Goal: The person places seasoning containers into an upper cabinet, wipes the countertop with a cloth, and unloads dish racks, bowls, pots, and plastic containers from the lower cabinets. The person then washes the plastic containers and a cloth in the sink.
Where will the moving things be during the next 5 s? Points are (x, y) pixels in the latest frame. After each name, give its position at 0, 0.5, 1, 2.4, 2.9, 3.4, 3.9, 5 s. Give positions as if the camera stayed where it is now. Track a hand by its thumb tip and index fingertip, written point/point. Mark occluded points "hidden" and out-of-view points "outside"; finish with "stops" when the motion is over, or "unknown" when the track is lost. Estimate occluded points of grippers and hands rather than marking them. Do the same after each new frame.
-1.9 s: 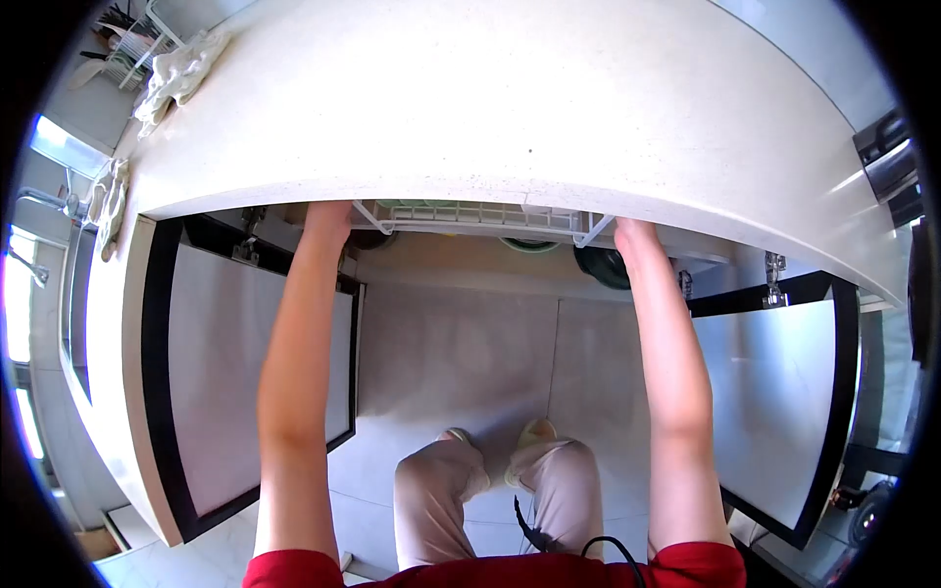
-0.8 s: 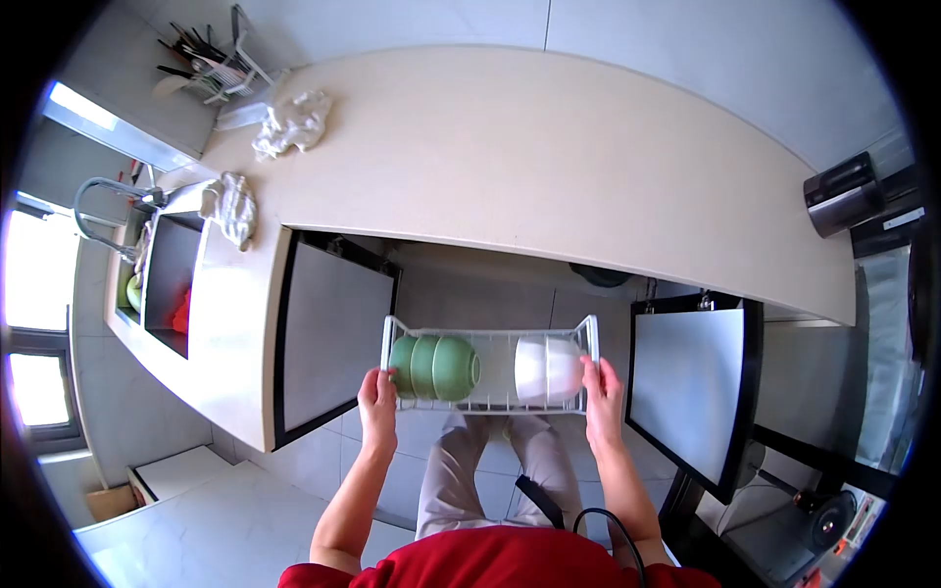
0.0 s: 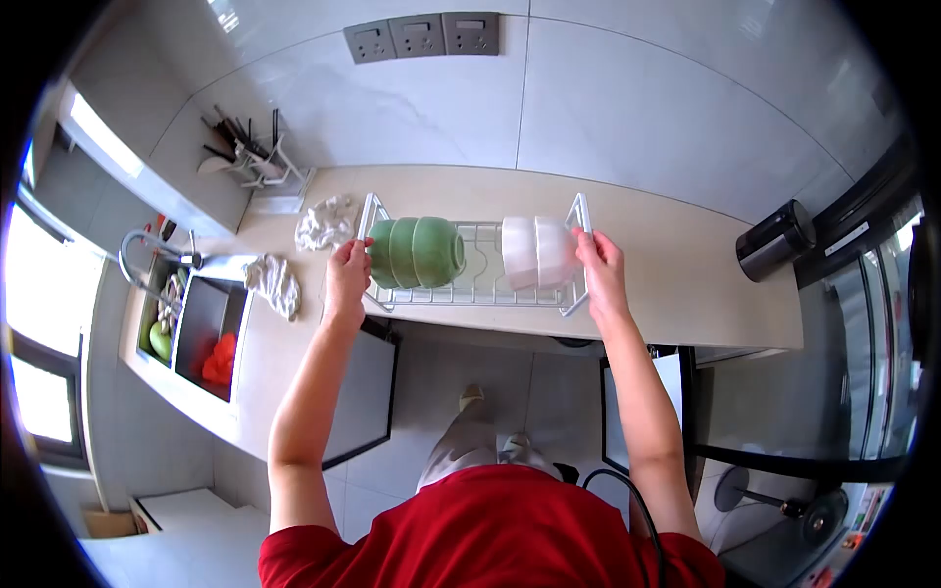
white wire rack with green and white bowls: (475, 259) (478, 224) (479, 221) (479, 212) stops
white wire rack with plates and large dishes: hidden hidden hidden (614, 306) hidden hidden hidden (604, 343)
left hand: (361, 242)/(373, 243) (390, 194)/(398, 198) (393, 191)/(400, 193) (553, 275)/(545, 269) (561, 261)/(553, 254) (570, 261)/(562, 252) unknown
right hand: (583, 233)/(573, 237) (568, 198)/(562, 209) (576, 204)/(576, 207) (652, 315)/(663, 310) (658, 295)/(663, 291) (658, 297)/(663, 292) (656, 302)/(660, 297) (649, 327)/(648, 325)

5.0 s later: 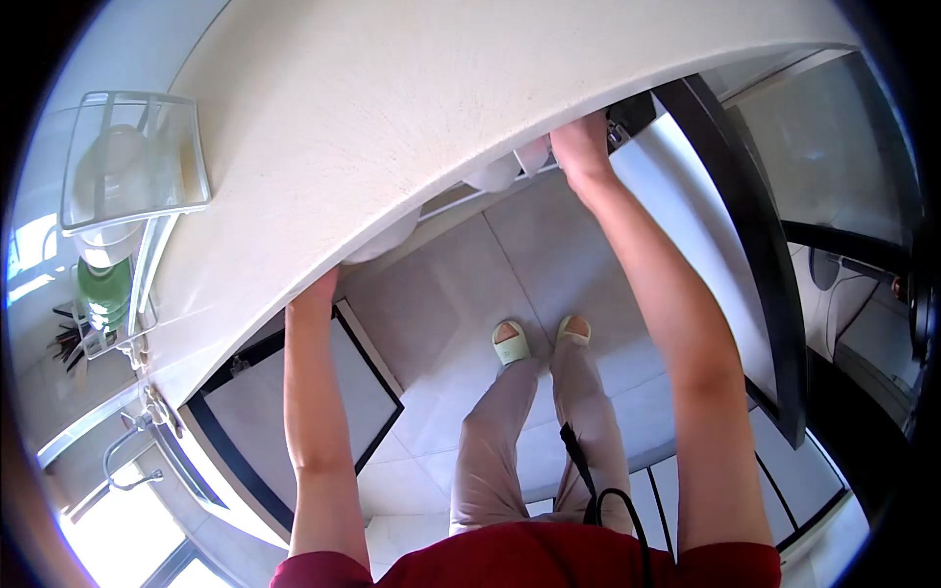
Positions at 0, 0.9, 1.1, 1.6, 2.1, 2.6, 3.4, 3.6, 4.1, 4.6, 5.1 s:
white wire rack with plates and large dishes: (448, 198) (458, 513) outside hidden outside outside outside stops
white wire bowl rack with drip tray: (261, 213) (261, 213) (261, 213) (261, 213) (261, 213) (261, 213) (261, 213) (261, 213) (261, 213) (261, 213) (280, 210)
right hand: (549, 91)/(549, 88) (704, 517)/(684, 502) unknown

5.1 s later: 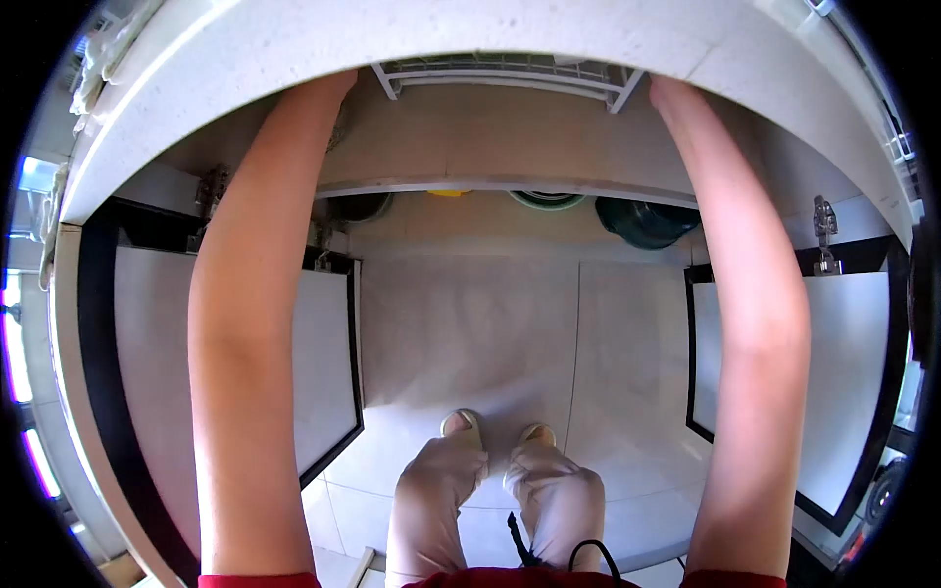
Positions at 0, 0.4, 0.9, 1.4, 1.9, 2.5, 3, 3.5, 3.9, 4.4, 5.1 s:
white wire bowl rack with drip tray: (507, 71) (524, 146) (538, 418) hidden hidden hidden hidden hidden hidden hidden hidden
green bowl nested in glass bowl: (338, 129) hidden hidden hidden hidden hidden hidden hidden hidden hidden (308, 126)
left hand: (360, 3)/(362, 9) (355, 67)/(364, 78) (260, 448)/(295, 464) unknown
right hand: (646, 7)/(650, 7) (684, 76)/(682, 73) (792, 432)/(758, 431) unknown

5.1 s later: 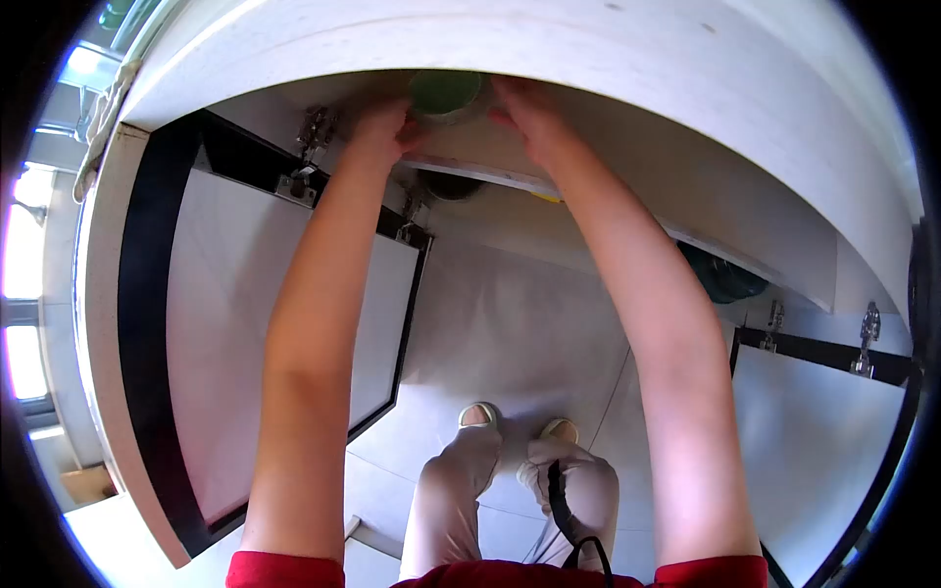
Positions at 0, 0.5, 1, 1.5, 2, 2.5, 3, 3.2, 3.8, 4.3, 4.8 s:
green bowl nested in glass bowl: (445, 94) (445, 158) (319, 529) hidden (134, 65) (147, 60) (133, 68) stops
teal ceramic pot lid: hidden hidden hidden hidden hidden hidden hidden hidden hidden (734, 268) (739, 288)
left hand: (406, 88)/(407, 98) (410, 127)/(414, 126) (234, 541)/(230, 464) unknown
right hand: (494, 77)/(499, 68) (490, 141)/(499, 125) outside/(434, 563) unknown

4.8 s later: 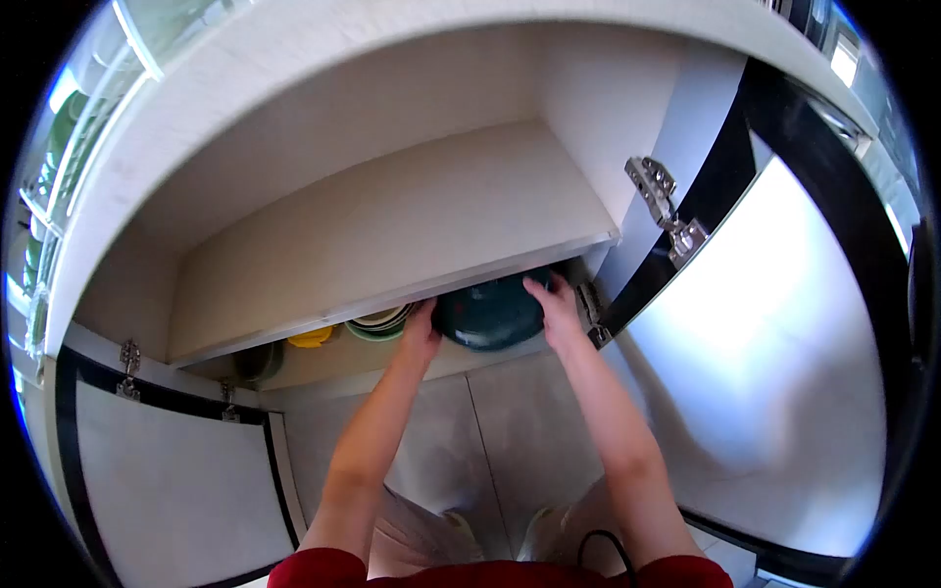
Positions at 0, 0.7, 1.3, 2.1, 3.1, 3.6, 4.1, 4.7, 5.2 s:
teal ceramic pot lid: (491, 310) (474, 426) outside (806, 41) (801, 42) (794, 40) (797, 34) (758, 2) (758, 2)
left hand: (431, 291)/(437, 285) (286, 542)/(295, 424) unknown
right hand: (528, 282)/(536, 269) (672, 503)/(661, 343) unknown

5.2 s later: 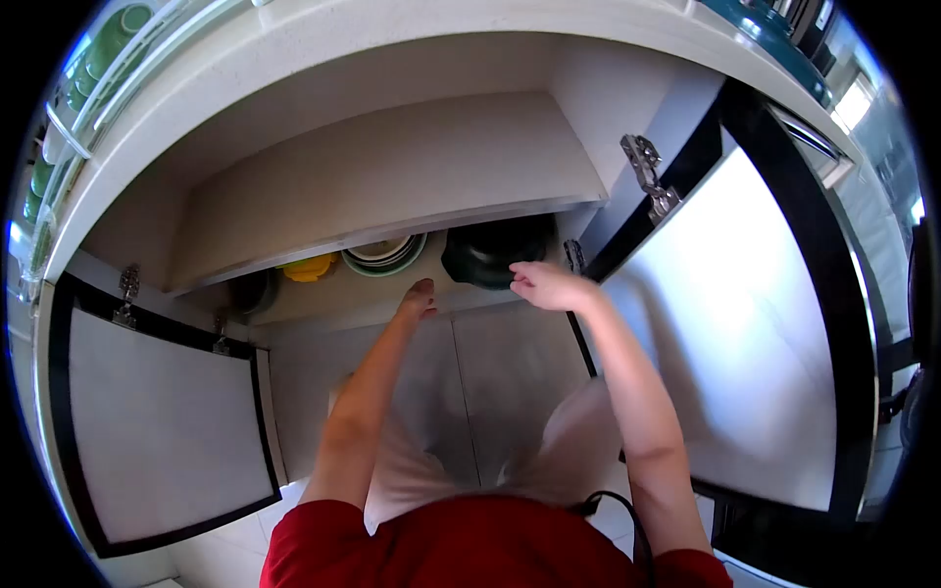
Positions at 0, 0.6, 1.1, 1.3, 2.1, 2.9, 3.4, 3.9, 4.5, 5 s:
teal ceramic pot: (497, 253) (491, 256) (478, 274) (479, 275) (481, 334) (369, 579) hidden hidden hidden hidden
left hand: (434, 283)/(432, 282) (444, 252)/(443, 254) (419, 268)/(422, 274) (435, 233)/(433, 236) (426, 325)/(452, 337) (289, 517)/(304, 524) unknown
right hand: (515, 281)/(518, 263) (512, 224)/(531, 206) (534, 277)/(539, 284) (532, 287)/(518, 295) (501, 340)/(496, 338) outside unknown

